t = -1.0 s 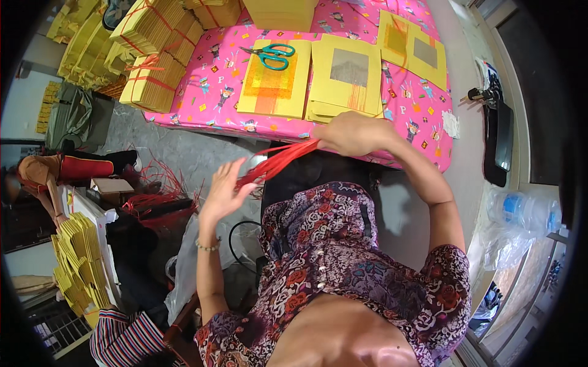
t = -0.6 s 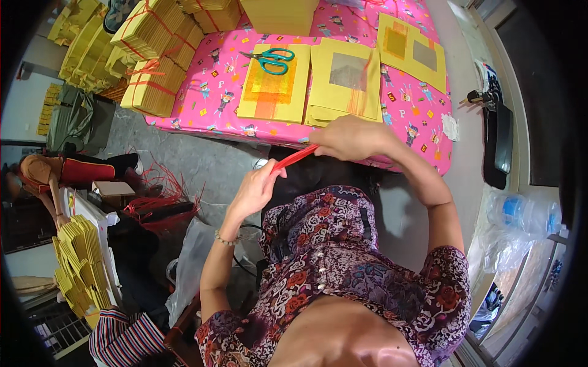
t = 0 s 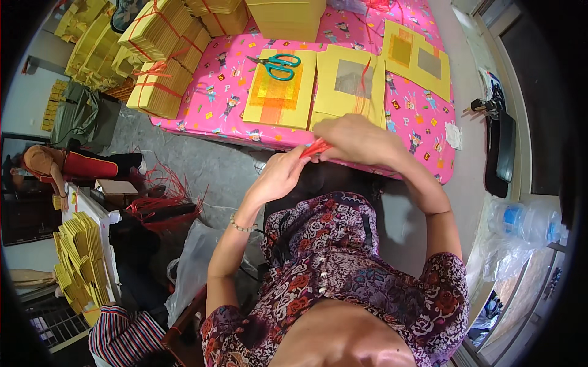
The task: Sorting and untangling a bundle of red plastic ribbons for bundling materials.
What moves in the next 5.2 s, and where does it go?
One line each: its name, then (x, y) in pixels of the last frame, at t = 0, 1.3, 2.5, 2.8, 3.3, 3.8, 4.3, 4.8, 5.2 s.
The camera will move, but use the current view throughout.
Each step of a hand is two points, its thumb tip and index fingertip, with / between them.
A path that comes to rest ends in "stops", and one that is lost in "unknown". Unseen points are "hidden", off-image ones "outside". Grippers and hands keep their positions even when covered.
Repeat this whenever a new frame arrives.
bundle of red plastic ribbons: (315, 149) (209, 148) (263, 182) (222, 221) (252, 175) (284, 167) (292, 168) (291, 169) (299, 174)
left hand: (305, 158)/(309, 151) (206, 145)/(228, 161) (263, 188)/(265, 184) (195, 241)/(196, 237) (160, 225)/(164, 221) (291, 179)/(289, 150) (241, 199)/(239, 193) (292, 174)/(294, 165) (259, 198)/(257, 199)
right hand: (328, 151)/(324, 141) (266, 213)/(264, 198) (270, 187)/(276, 182) (257, 223)/(257, 210) (344, 157)/(347, 156) (296, 169)/(304, 162) (341, 151)/(345, 149) (302, 173)/(304, 162) (341, 161)/(347, 151)

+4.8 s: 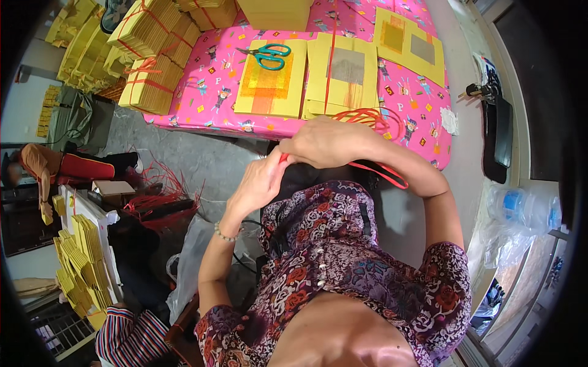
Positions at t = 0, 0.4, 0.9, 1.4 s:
bundle of red plastic ribbons: (284, 158) (292, 163) (302, 149) (297, 110)
left hand: (285, 164)/(286, 154) (253, 190)/(251, 190) (303, 159)/(301, 139) (294, 127)/(298, 118)
right hand: (294, 162)/(296, 151) (334, 147)/(340, 138) (311, 155)/(306, 145) (310, 97)/(300, 93)

